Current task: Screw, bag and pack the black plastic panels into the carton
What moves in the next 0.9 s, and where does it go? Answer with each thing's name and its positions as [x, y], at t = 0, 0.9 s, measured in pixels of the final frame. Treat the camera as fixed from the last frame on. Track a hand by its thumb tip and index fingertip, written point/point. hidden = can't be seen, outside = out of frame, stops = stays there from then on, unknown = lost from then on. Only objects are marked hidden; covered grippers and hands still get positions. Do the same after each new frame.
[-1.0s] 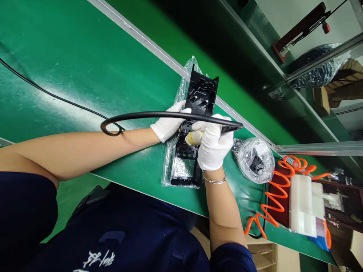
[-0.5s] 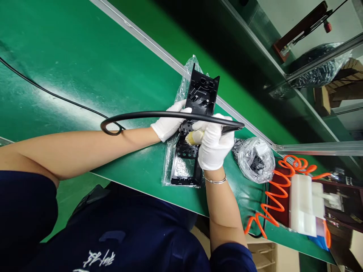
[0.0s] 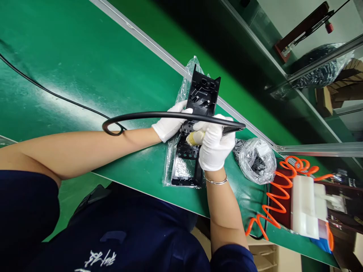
black plastic panel: [193, 133] [194, 143]

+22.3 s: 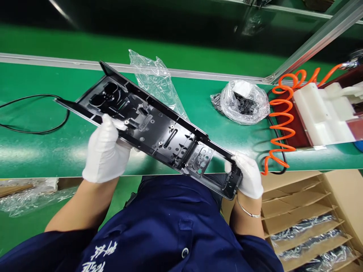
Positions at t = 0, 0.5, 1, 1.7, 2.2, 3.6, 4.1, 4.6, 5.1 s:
black plastic panel: [162, 136] [167, 139] [172, 141] [180, 141] [181, 130] [147, 135] [144, 135] [141, 136] [143, 138]
right hand: [232, 155]/[228, 168] [233, 155]/[227, 171] [234, 156]/[228, 168] [236, 153]/[231, 168] [233, 158]/[231, 150] [229, 103]/[233, 101] [251, 91]/[248, 93] [263, 103]/[263, 94] [267, 117]/[261, 121]

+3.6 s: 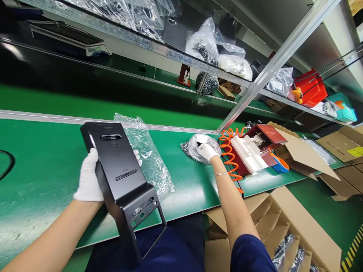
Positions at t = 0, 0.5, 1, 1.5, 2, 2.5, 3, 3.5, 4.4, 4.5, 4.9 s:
black plastic panel: [124, 181] [123, 181] [122, 183] [122, 184] [120, 187] [130, 197] [130, 196] [134, 197] [134, 196] [123, 195] [132, 181]
small black plastic slider button: hidden hidden [210, 154] [210, 158] [189, 166] [116, 141] [117, 141] [112, 142] [112, 146] [94, 143] [83, 140]
left hand: [98, 146]/[125, 145] [97, 146]/[126, 144] [103, 145]/[126, 140] [96, 146]/[126, 143] [78, 154]/[126, 145] [96, 156]/[127, 149] [98, 157]/[122, 150] [107, 156]/[128, 151] [93, 162]/[130, 153] [71, 160]/[124, 148] [71, 154]/[116, 146]
right hand: [194, 147]/[197, 145] [206, 139]/[205, 140] [212, 148]/[212, 142] [212, 157]/[213, 159] [189, 163]/[192, 164] [118, 134]/[123, 140] [122, 135]/[125, 136] [103, 136]/[112, 136] [117, 131]/[116, 129] [159, 143]/[151, 139] [183, 204]/[178, 198]

